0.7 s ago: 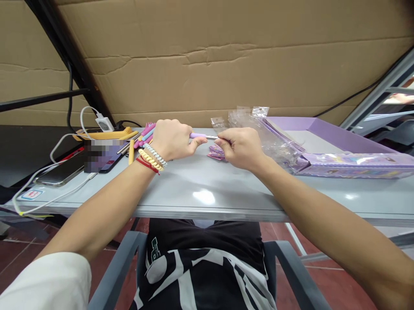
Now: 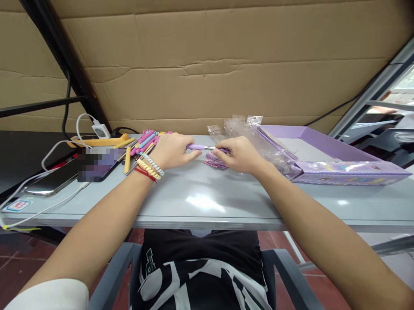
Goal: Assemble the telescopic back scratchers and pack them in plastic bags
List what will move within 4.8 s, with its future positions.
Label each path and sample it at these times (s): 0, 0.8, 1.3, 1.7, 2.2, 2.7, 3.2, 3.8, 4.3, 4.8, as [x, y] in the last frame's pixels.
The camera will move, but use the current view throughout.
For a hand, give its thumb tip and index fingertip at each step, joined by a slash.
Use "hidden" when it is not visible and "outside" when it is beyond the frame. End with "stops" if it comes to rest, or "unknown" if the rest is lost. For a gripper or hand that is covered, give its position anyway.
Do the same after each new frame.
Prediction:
purple telescopic back scratcher: [207, 148] [208, 154] [208, 153] [207, 154] [199, 139] [203, 141] [201, 142] [210, 124] [227, 117] [228, 117]
left hand: [200, 152]/[187, 152] [208, 157]/[204, 158] [209, 157]/[204, 159] [208, 156]/[203, 158] [196, 141]/[197, 140] [205, 143]/[205, 141] [202, 143]/[201, 143] [148, 123]/[150, 125] [134, 116]/[135, 118] [130, 115]/[130, 117]
right hand: [215, 152]/[218, 159] [215, 156]/[217, 163] [214, 156]/[218, 164] [212, 158]/[215, 163] [211, 151]/[211, 140] [212, 150]/[213, 144] [215, 153]/[214, 146] [278, 133]/[298, 128] [328, 112]/[361, 123] [338, 118]/[365, 120]

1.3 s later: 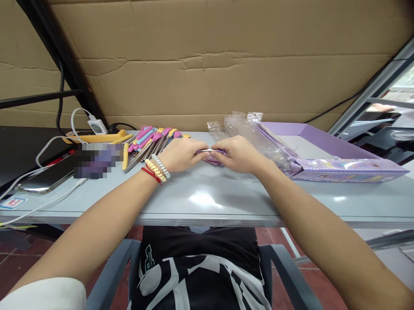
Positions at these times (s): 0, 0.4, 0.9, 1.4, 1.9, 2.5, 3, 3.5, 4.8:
purple telescopic back scratcher: [207, 150] [206, 151] [198, 135] [203, 137] [200, 139] [209, 119] [227, 112] [228, 112] [222, 120]
left hand: [208, 154]/[203, 155] [207, 152]/[202, 155] [195, 138]/[196, 136] [204, 139]/[204, 137] [202, 140]/[200, 139] [146, 118]/[148, 121] [130, 111]/[132, 113] [126, 110]/[127, 112] [143, 120]/[133, 124]
right hand: [213, 153]/[217, 161] [211, 154]/[215, 160] [211, 148]/[211, 137] [212, 146]/[213, 141] [214, 150]/[214, 142] [278, 129]/[299, 124] [329, 108]/[362, 119] [339, 115]/[366, 116] [348, 109]/[346, 108]

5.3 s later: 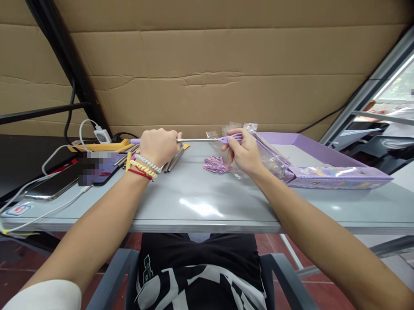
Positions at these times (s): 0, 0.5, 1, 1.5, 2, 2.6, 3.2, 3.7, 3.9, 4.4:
purple telescopic back scratcher: [189, 140] [202, 148] [212, 121] [226, 116] [222, 118] [217, 129] [223, 136] [207, 143] [205, 151] [200, 150]
left hand: [180, 135]/[171, 142] [206, 155]/[200, 148] [148, 123]/[149, 127] [139, 119]/[141, 123] [131, 118]/[134, 121] [136, 129]/[133, 128] [145, 135]/[141, 132] [198, 146]/[191, 147] [207, 152]/[197, 154] [198, 152]/[195, 151]
right hand: [222, 137]/[226, 136] [218, 138]/[218, 144] [304, 107]/[300, 111] [343, 111]/[342, 111] [346, 113]/[343, 114] [328, 121]/[325, 119] [347, 128]/[357, 136] unknown

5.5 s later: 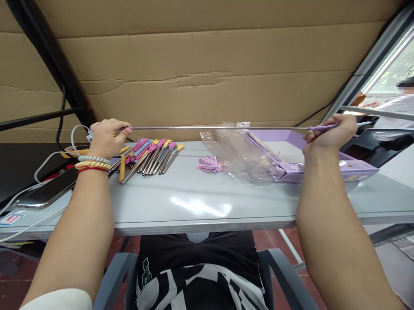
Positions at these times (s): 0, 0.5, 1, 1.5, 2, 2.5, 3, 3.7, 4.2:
purple telescopic back scratcher: [217, 127] [187, 137] [198, 151] [202, 150] [215, 146] [256, 118] [253, 143] [256, 137] [228, 139]
clear plastic bag: hidden hidden hidden hidden hidden hidden [240, 150] [239, 144] [202, 132]
left hand: [131, 129]/[132, 130] [161, 137]/[163, 139] [195, 153]/[195, 155] [197, 158]/[188, 157] [205, 157]/[199, 157] [201, 160]/[197, 157] [199, 165]/[196, 166] [200, 167]/[197, 167] [204, 160]/[198, 143]
right hand: [332, 121]/[331, 126] [240, 114]/[247, 133] [207, 144]/[219, 150] [214, 142]/[227, 144] [214, 153]/[211, 143] [250, 115]/[247, 136] [240, 150]/[249, 153] [246, 149]/[253, 149] [221, 152]/[230, 151]

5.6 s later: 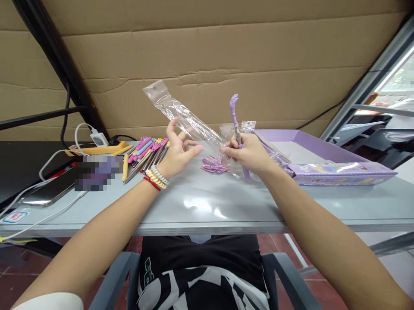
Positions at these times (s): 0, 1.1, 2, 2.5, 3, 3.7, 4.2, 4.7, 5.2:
purple telescopic back scratcher: [239, 136] [234, 138] [236, 137] [230, 141] [225, 147] [219, 153] [209, 149] [210, 152] [210, 154]
clear plastic bag: [189, 123] [168, 120] [170, 122] [157, 130] [143, 125] [132, 116] [135, 120] [139, 123] [140, 121]
left hand: [202, 146]/[183, 114] [202, 142]/[199, 147] [210, 154]/[209, 160] [211, 173]/[213, 141] [211, 179]/[212, 153] [179, 140]/[179, 137] [173, 136]/[176, 137] [176, 138]/[179, 138] [184, 147]/[187, 138]
right hand: [221, 151]/[240, 148] [218, 156]/[236, 151] [214, 162]/[237, 149] [209, 163]/[233, 153] [205, 164]/[228, 156] [221, 163]/[219, 161] [217, 155]/[215, 161] [215, 158]/[212, 159] [213, 161]/[209, 161]

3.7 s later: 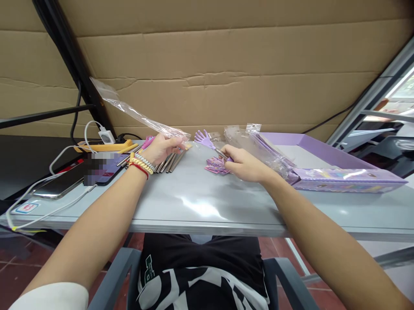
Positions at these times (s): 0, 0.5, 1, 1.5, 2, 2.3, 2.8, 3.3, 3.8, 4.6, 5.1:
purple telescopic back scratcher: [223, 154] [214, 150] [215, 153] [214, 155] [216, 154] [215, 155] [211, 156] [211, 154] [212, 152] [191, 140] [193, 148]
clear plastic bag: [141, 115] [144, 119] [147, 122] [148, 120] [147, 121] [150, 120] [151, 119] [160, 112] [163, 116] [159, 118] [181, 141]
left hand: [185, 140]/[185, 137] [179, 136]/[182, 137] [182, 138]/[185, 138] [190, 147]/[192, 138] [185, 142]/[187, 134] [189, 145]/[190, 136] [198, 156]/[202, 141] [203, 142]/[209, 142] [195, 129]/[192, 137] [187, 129]/[186, 133] [191, 138]/[190, 142]
right hand: [225, 164]/[224, 163] [222, 156]/[219, 162] [220, 159]/[217, 160] [217, 162]/[214, 161] [218, 160]/[215, 158] [218, 160]/[215, 159] [214, 165]/[210, 142] [212, 168]/[207, 151] [213, 164]/[213, 148] [214, 165]/[218, 154] [211, 181]/[212, 165]

